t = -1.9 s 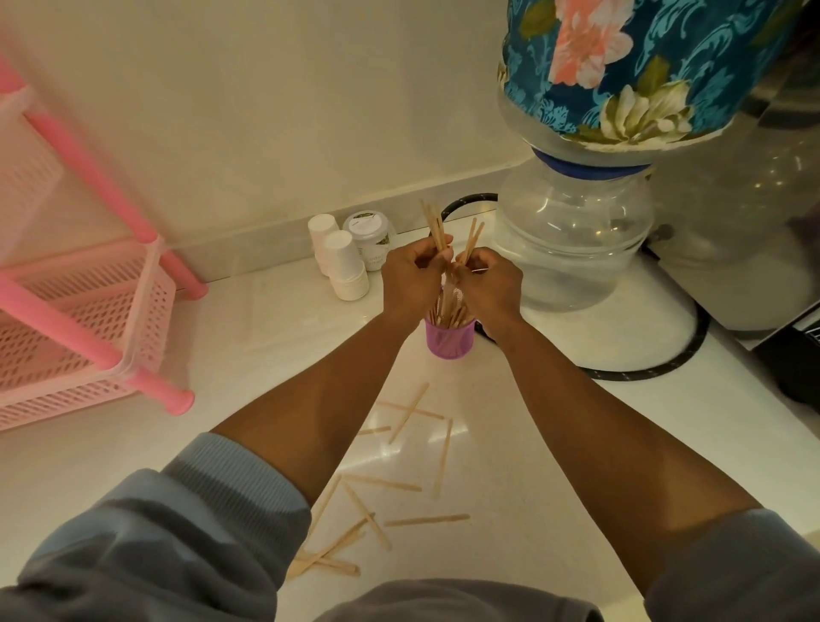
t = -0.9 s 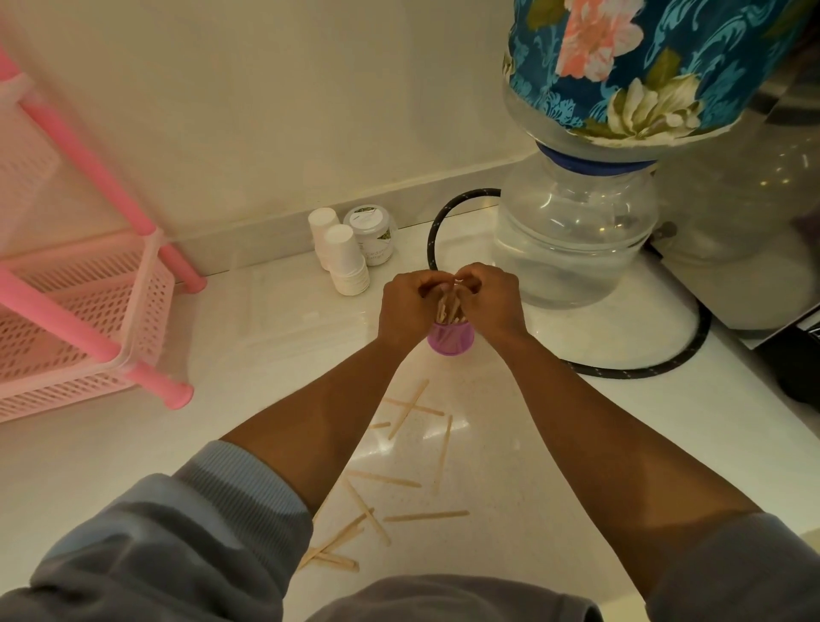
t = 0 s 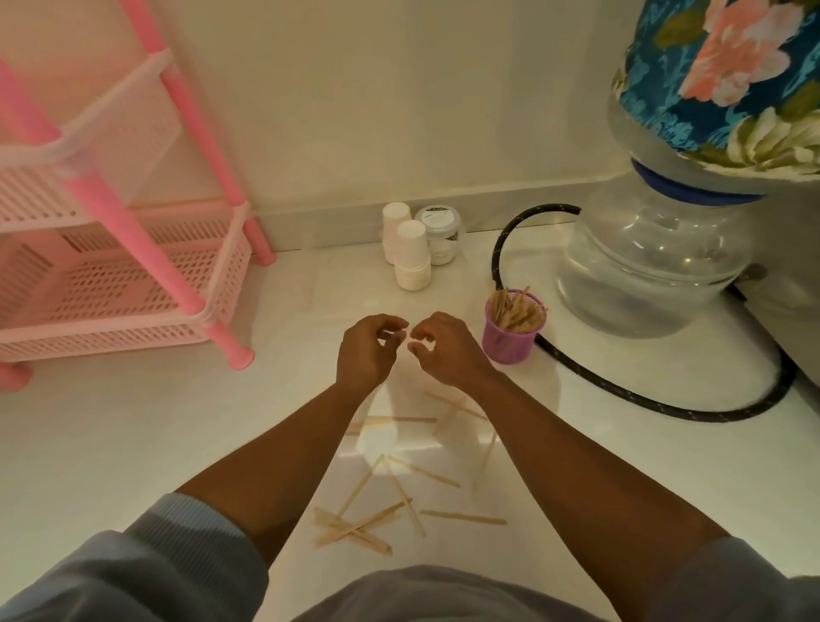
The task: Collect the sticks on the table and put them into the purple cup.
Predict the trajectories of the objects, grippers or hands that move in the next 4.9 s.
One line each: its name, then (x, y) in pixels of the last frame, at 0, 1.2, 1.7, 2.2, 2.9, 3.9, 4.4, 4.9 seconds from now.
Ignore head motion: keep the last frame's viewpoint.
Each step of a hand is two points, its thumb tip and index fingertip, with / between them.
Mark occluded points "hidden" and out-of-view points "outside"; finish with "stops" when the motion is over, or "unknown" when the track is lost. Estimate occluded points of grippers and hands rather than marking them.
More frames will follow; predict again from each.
bunch of wooden sticks: (357, 528) (364, 523) (375, 442) (368, 433) (368, 430) (403, 351) (454, 296) (502, 270)
bunch of wooden sticks: hidden hidden (439, 428) (434, 424) (428, 430) (443, 377) (469, 309) (516, 277)
left hand: (402, 332)/(406, 326) (365, 540)/(383, 413) (379, 475)/(366, 413) (350, 453)/(356, 438) (351, 453)/(356, 442) (401, 369)/(404, 365) (457, 313)/(460, 308) (506, 282)/(507, 277)
right hand: (410, 342)/(412, 334) (461, 509)/(415, 413) (431, 453)/(439, 406) (449, 432)/(444, 423) (438, 432)/(437, 428) (437, 373)/(439, 378) (465, 304)/(463, 300) (511, 275)/(509, 276)

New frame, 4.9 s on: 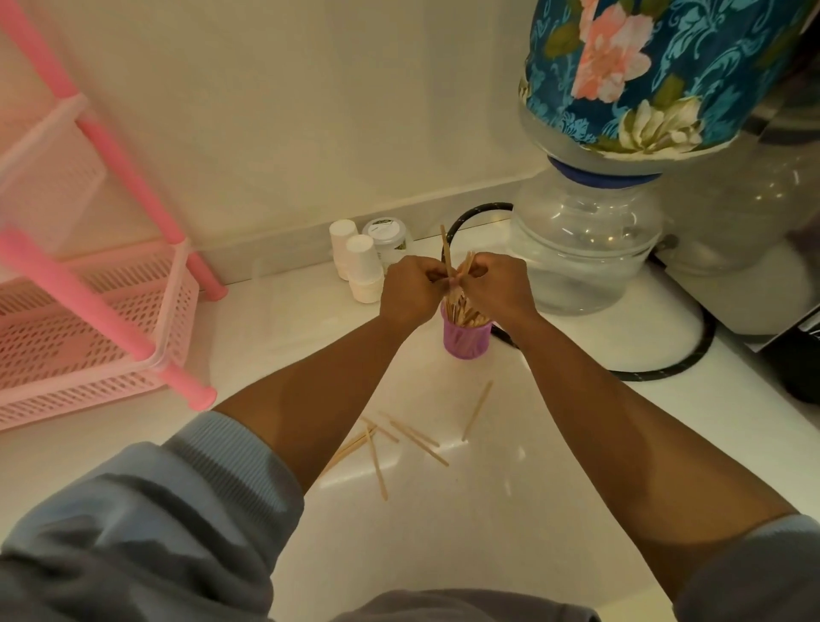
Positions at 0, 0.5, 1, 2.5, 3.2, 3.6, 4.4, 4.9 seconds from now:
bunch of wooden sticks: (450, 269) (461, 307) hidden hidden hidden hidden hidden hidden
bunch of wooden sticks: (463, 274) (470, 308) hidden hidden hidden hidden hidden hidden
bunch of wooden sticks: (347, 448) (347, 448) (347, 448) (334, 446) (358, 377) (380, 318) (452, 262) (460, 291)
bunch of wooden sticks: (416, 439) (416, 439) (416, 439) (409, 438) (401, 367) (415, 329) (467, 289) (469, 302)
left hand: (454, 280)/(455, 276) (453, 300)/(460, 292) (431, 296)/(431, 291) (336, 451)/(337, 436) (358, 383)/(363, 380) (385, 320)/(379, 287) (457, 268)/(455, 261) (461, 292)/(462, 286)
right hand: (458, 273)/(456, 274) (474, 289)/(471, 284) (434, 292)/(430, 287) (407, 438)/(408, 425) (403, 379)/(393, 352) (414, 324)/(411, 275) (474, 255)/(472, 232) (471, 276)/(469, 292)

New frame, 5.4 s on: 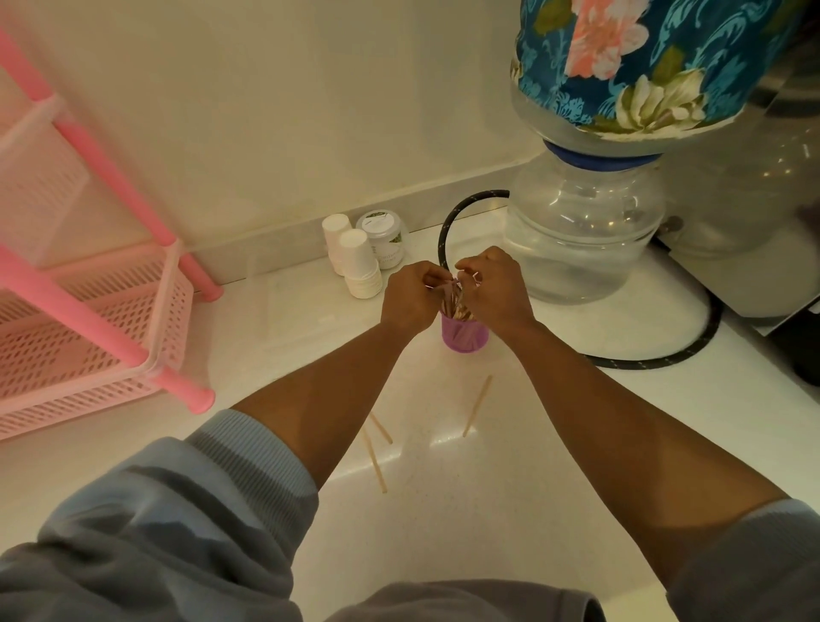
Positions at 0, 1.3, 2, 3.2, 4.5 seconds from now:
wooden stick: hidden (333, 456) (346, 443) (320, 443) (391, 337)
bunch of wooden sticks: hidden (453, 419) (379, 426) (382, 415) (408, 315)
left hand: (443, 287)/(447, 279) (382, 440)/(364, 401) (342, 463)/(337, 430) (303, 457)/(306, 449) (389, 338)/(392, 323)
right hand: (464, 270)/(458, 264) (438, 394)/(441, 379) (359, 462)/(384, 407) (391, 426)/(393, 420) (407, 324)/(406, 263)

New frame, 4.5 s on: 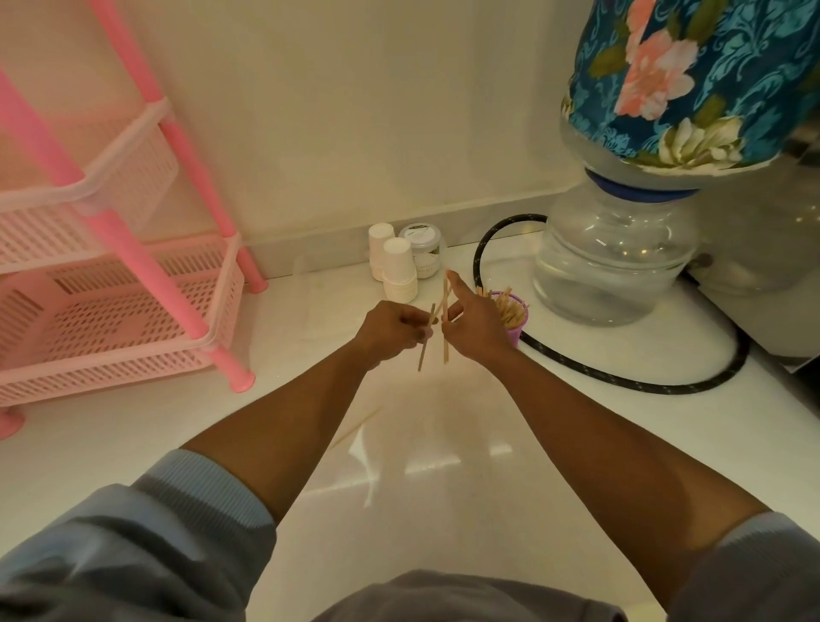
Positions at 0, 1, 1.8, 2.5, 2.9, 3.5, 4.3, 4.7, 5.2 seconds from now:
wooden stick: (427, 337) (484, 295) (490, 310) hidden hidden hidden hidden hidden hidden
bunch of wooden sticks: (446, 318) (510, 281) (506, 311) hidden hidden hidden hidden hidden hidden
wooden stick: hidden hidden hidden (542, 325) (540, 322) (529, 314) (510, 270) (496, 297) hidden
left hand: (427, 336)/(431, 324) (485, 283)/(487, 276) (488, 298)/(491, 291) (462, 329)/(462, 330) (458, 369)/(451, 349) (456, 372)/(447, 348) (457, 378)/(447, 349) (423, 372)/(417, 354) (360, 393)/(340, 367)
right hand: (446, 325)/(450, 269) (510, 287)/(512, 280) (521, 282)/(523, 275) (547, 329)/(543, 321) (539, 324)/(531, 322) (539, 319)/(537, 321) (503, 280)/(504, 276) (493, 277)/(494, 273) (400, 344)/(400, 338)

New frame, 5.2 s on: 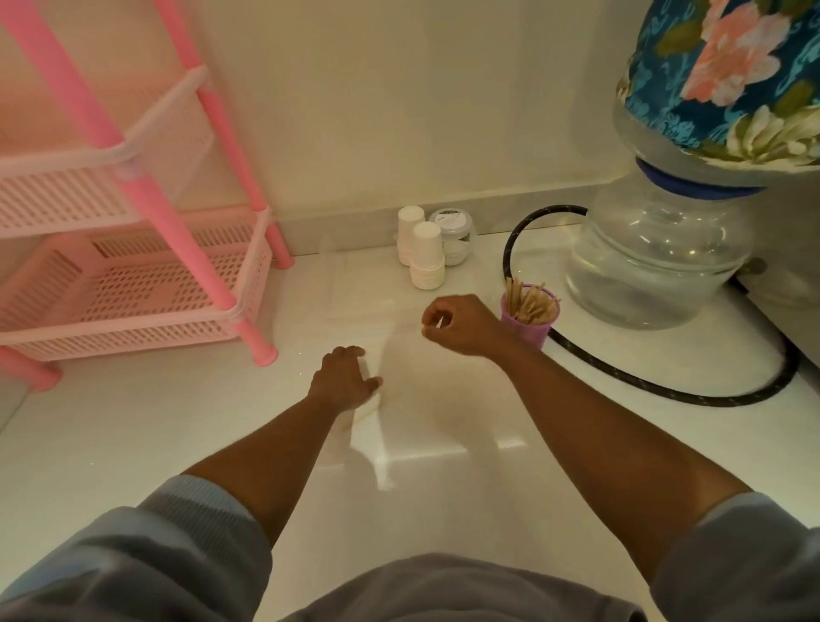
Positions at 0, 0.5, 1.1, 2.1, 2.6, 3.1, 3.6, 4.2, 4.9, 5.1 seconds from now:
wooden stick: (363, 415) (363, 415) (366, 420) (378, 396) (378, 381) (409, 341) (462, 298) (530, 252) (529, 299) hidden
wooden stick: hidden hidden hidden (252, 463) (285, 417) (358, 365) (433, 318) (506, 278) (517, 300) hidden
left hand: (380, 377)/(361, 349) (363, 421)/(348, 392) (338, 422)/(351, 413) (275, 467)/(280, 443) (273, 428)/(288, 433) (348, 352)/(355, 353) (428, 303)/(431, 298) (498, 257)/(509, 252) (515, 276)/(520, 275) (518, 276)/(521, 272)
right hand: (425, 331)/(425, 325) (388, 392)/(381, 375) (384, 407)/(373, 401) (395, 400)/(386, 392) (392, 394)/(387, 391) (405, 353)/(414, 303) (458, 310)/(472, 251) (532, 254)/(542, 220) (538, 275)/(537, 270) (542, 273)/(542, 270)

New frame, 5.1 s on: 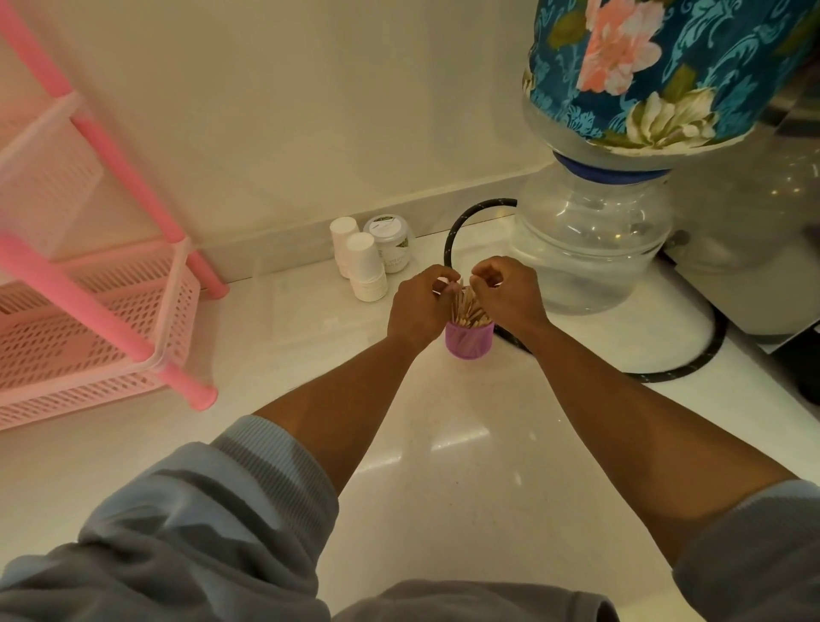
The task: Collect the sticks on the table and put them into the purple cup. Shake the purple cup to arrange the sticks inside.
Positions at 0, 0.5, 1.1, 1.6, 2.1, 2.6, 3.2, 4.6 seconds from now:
purple cup: (469, 335) (467, 332) (442, 350) (372, 370) (322, 393) (328, 375) (356, 399) (357, 406)
left hand: (452, 281)/(456, 277) (438, 301)/(441, 300) (402, 318)/(431, 320) (325, 382)/(338, 373) (319, 445)/(301, 415) (318, 446)/(299, 415) (320, 449)/(298, 415) (425, 620)/(415, 575)
right hand: (476, 276)/(476, 272) (460, 324)/(485, 299) (419, 354)/(447, 322) (350, 377)/(394, 327) (301, 414)/(333, 353) (299, 391)/(346, 337) (332, 418)/(372, 365) (388, 508)/(397, 491)

